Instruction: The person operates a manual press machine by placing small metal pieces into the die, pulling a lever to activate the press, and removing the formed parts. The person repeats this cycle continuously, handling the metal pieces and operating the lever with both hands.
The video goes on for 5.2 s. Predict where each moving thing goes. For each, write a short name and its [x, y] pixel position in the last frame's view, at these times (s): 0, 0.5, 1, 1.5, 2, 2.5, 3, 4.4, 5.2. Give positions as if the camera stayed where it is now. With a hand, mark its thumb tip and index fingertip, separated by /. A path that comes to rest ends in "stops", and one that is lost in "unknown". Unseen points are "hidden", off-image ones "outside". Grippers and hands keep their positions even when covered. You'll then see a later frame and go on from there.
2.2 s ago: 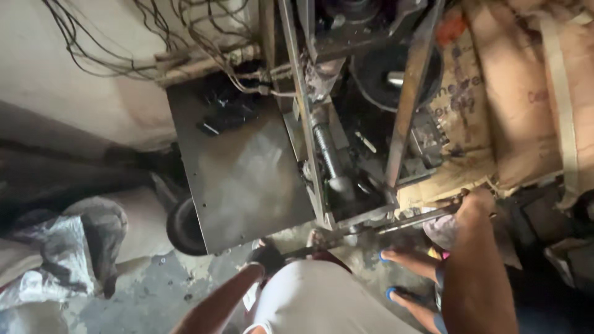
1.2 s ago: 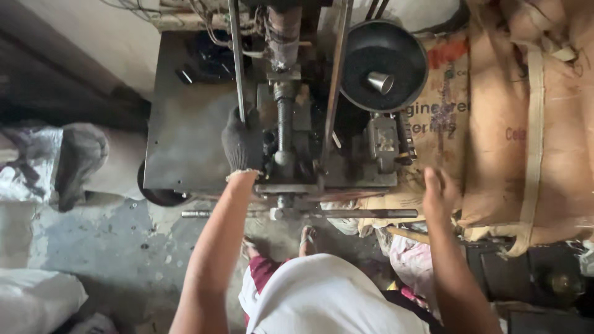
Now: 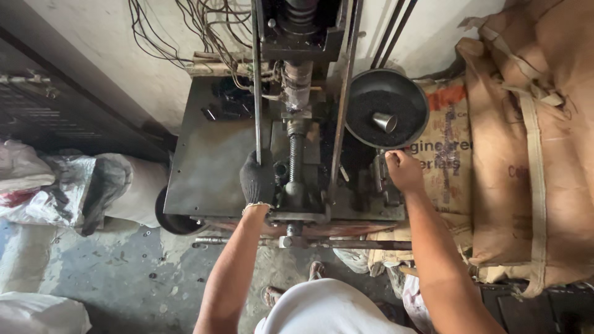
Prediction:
dark valve control lever: [400, 173] [399, 172] [401, 171] [401, 172] [400, 172] [402, 176] [403, 176] [406, 207] [405, 206]
left hand: [266, 149]/[264, 150] [268, 148]/[267, 151] [269, 149]/[267, 150] [270, 148]/[267, 149] [269, 149]/[267, 149] [269, 152]/[268, 153] [265, 154]/[268, 156] [278, 149]/[274, 147] [280, 154]/[275, 151]
right hand: [388, 154]/[389, 152] [386, 154]/[390, 151] [387, 153]/[392, 148] [388, 153]/[393, 148] [389, 154]/[392, 150] [390, 156]/[395, 152] [401, 158]/[397, 156] [408, 196]/[405, 186] [419, 204]/[405, 202]

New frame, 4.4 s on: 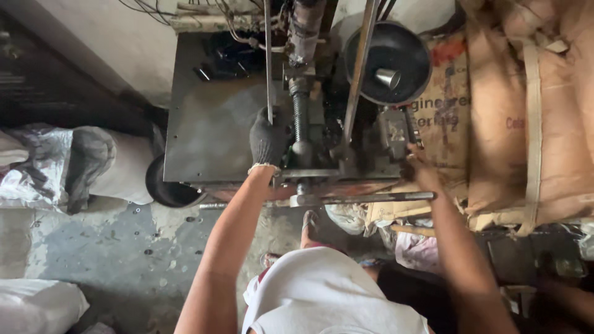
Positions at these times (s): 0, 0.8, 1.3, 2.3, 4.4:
small steel cup: [388, 78] [388, 78] [388, 78] [376, 61] hidden
dark valve control lever: [408, 167] [415, 160] [424, 147] hidden [422, 146]
right hand: [409, 156]/[405, 146] [420, 163]/[405, 162] [421, 158]/[414, 159] [383, 66]/[379, 67] unknown

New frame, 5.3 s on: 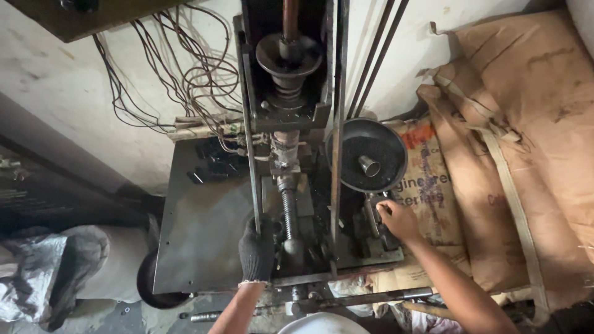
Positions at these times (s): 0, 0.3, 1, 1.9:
dark valve control lever: [396, 223] [393, 219] [399, 214] [404, 241]
left hand: [267, 219]/[266, 217] [275, 220]/[268, 215] [279, 220]/[273, 214] [266, 308]/[258, 288]
right hand: [378, 205]/[379, 203] [378, 203]/[381, 202] [399, 195]/[404, 198] [402, 230]/[403, 214]

